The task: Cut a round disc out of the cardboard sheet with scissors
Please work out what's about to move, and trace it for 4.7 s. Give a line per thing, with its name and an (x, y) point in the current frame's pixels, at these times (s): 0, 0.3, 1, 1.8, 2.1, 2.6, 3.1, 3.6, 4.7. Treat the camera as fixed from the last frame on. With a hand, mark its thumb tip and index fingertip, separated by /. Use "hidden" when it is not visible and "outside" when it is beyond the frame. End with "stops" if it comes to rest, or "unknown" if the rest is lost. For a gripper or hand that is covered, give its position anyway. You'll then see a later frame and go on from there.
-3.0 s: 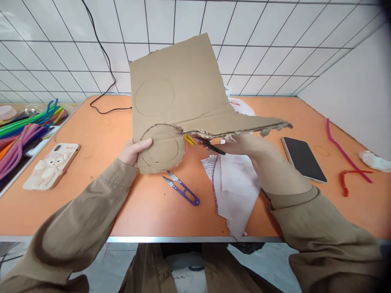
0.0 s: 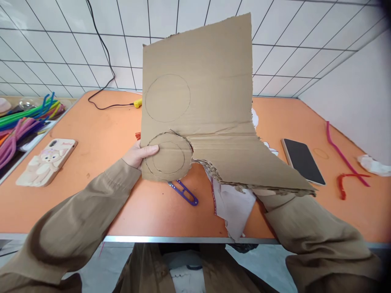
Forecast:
brown cardboard sheet with drawn circles: (199, 110) (173, 80) (110, 32) (121, 55) (136, 68) (180, 103) (174, 107) (177, 112) (172, 108)
black-handled scissors: hidden (204, 145) (189, 152) (190, 140) (194, 159) (198, 164) (191, 167) (193, 170) (189, 168)
left hand: (161, 147)/(165, 143) (146, 133)/(152, 128) (132, 112)/(124, 100) (135, 106)/(133, 96) (141, 112)/(142, 105) (165, 129)/(169, 124) (162, 131)/(166, 126) (164, 134)/(167, 129) (165, 133)/(167, 126)

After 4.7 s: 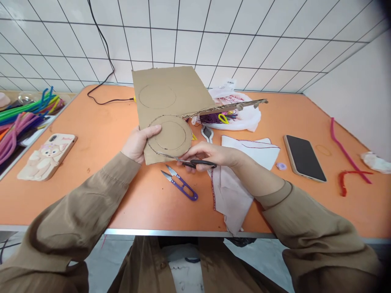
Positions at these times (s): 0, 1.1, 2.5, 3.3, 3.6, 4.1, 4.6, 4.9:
brown cardboard sheet with drawn circles: (172, 102) (171, 96) (168, 92) (163, 89) (161, 85) (155, 85) (162, 90) (160, 83)
black-handled scissors: (188, 163) (188, 162) (187, 167) (186, 170) (186, 169) (183, 167) (184, 170) (185, 170)
left hand: (164, 127)/(166, 121) (161, 126)/(161, 120) (156, 123)/(160, 121) (159, 126)/(157, 112) (159, 123)/(155, 110) (154, 121)/(150, 106) (160, 126)/(156, 112) (158, 124)/(153, 107)
right hand: (192, 174)/(178, 167) (191, 176)/(181, 167) (191, 182)/(177, 169) (192, 185)/(179, 181) (192, 186)/(178, 179) (192, 173)/(173, 174) (191, 185)/(175, 179) (190, 181)/(176, 178)

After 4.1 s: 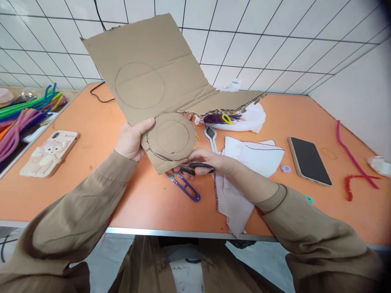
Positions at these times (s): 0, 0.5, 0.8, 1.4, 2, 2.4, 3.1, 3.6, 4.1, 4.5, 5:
brown cardboard sheet with drawn circles: (160, 83) (167, 88) (165, 80) (163, 98) (162, 101) (161, 96) (159, 98) (157, 94) (154, 94) (152, 92) (147, 93)
left hand: (158, 119)/(154, 104) (164, 124)/(160, 111) (162, 122)/(157, 105) (160, 125)/(157, 117) (160, 128)/(157, 120) (160, 126)/(157, 121) (161, 126)/(156, 119) (158, 125)/(153, 116) (157, 125)/(151, 115) (157, 126)/(153, 117) (155, 124)/(147, 114)
right hand: (196, 174)/(176, 174) (195, 186)/(177, 179) (194, 181)/(178, 178) (194, 175)/(177, 175) (192, 175)/(182, 178) (193, 176)/(181, 179) (194, 171)/(181, 177) (193, 172)/(177, 178) (192, 168)/(177, 176) stops

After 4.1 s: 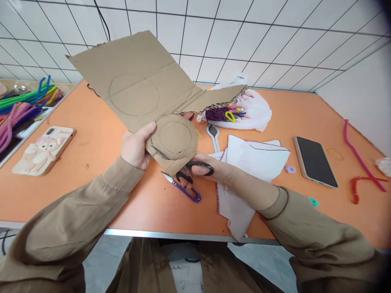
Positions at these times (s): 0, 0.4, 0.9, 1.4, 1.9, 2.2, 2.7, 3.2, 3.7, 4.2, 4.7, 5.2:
brown cardboard sheet with drawn circles: (154, 88) (152, 86) (147, 87) (148, 89) (145, 88) (143, 94) (143, 93) (140, 97) (140, 95) (138, 93) (138, 99) (136, 93)
left hand: (157, 123)/(151, 111) (157, 123)/(153, 114) (155, 121)/(147, 110) (155, 124)/(148, 117) (152, 122)/(143, 114) (148, 120)/(146, 118) (147, 118)/(147, 118) (144, 120)/(141, 114) (149, 122)/(141, 114) (147, 122)/(138, 108) (147, 122)/(141, 112) (149, 122)/(138, 114)
right hand: (195, 170)/(178, 177) (196, 171)/(178, 177) (194, 171)/(177, 176) (195, 170)/(183, 177) (194, 167)/(177, 175) (191, 168)/(171, 173) (190, 165)/(175, 172) (190, 170)/(174, 172) (194, 168)/(171, 171) (194, 168)/(174, 171) (190, 170)/(168, 170) (193, 167)/(173, 170)

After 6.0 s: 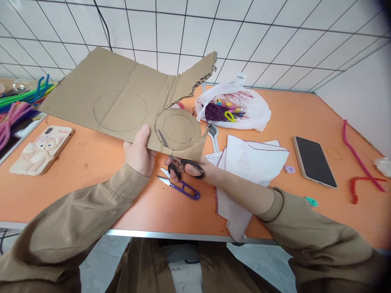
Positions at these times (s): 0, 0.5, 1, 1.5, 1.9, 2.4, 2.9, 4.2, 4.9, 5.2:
brown cardboard sheet with drawn circles: (136, 98) (134, 95) (132, 87) (138, 95) (135, 92) (139, 95) (135, 91) (138, 96) (136, 79) (142, 93)
black-handled scissors: (181, 165) (182, 165) (181, 168) (181, 165) (183, 165) (180, 164) (181, 164) (186, 159) (185, 158) (188, 160)
left hand: (150, 124)/(140, 112) (148, 125)/(139, 113) (149, 122)/(141, 113) (152, 126)/(147, 116) (152, 125)/(146, 119) (154, 124)/(155, 121) (156, 125)/(157, 122) (155, 122)/(151, 118) (155, 122)/(156, 120) (159, 126)/(164, 130)
right hand: (187, 166)/(167, 165) (185, 167)/(171, 167) (184, 174)/(170, 169) (185, 168)/(168, 164) (186, 168)/(173, 165) (185, 169)/(165, 165) (185, 169)/(167, 165) (187, 162)/(173, 158) (187, 164)/(175, 158) (190, 162)/(178, 159)

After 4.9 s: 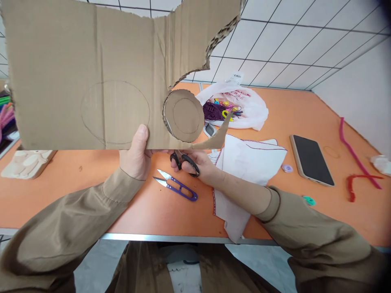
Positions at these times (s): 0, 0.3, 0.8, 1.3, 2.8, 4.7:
brown cardboard sheet with drawn circles: (128, 77) (136, 93) (137, 92) (139, 100) (138, 106) hidden
black-handled scissors: (181, 159) (184, 160) (186, 159) (183, 159) (176, 155) (189, 165)
left hand: (149, 122)/(151, 120) (154, 126)/(159, 130) (153, 125)/(165, 136) (157, 129)/(162, 147) (146, 121)/(157, 129) unknown
right hand: (183, 165)/(172, 159) (186, 163)/(174, 160) (184, 162)/(177, 163) (184, 161)/(177, 160) (177, 159)/(165, 156) (179, 175)/(177, 169)

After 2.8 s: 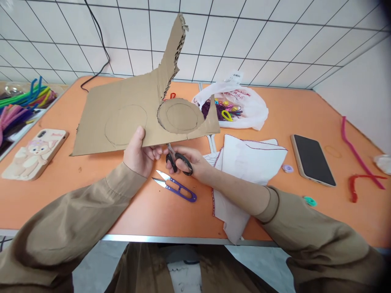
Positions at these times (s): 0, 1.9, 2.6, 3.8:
brown cardboard sheet with drawn circles: (136, 107) hidden hidden (163, 114)
black-handled scissors: (175, 156) (187, 166) (181, 158) (184, 145)
right hand: (175, 160)/(164, 157) (177, 176)/(176, 170) (170, 162)/(174, 159) (181, 157)/(174, 145)

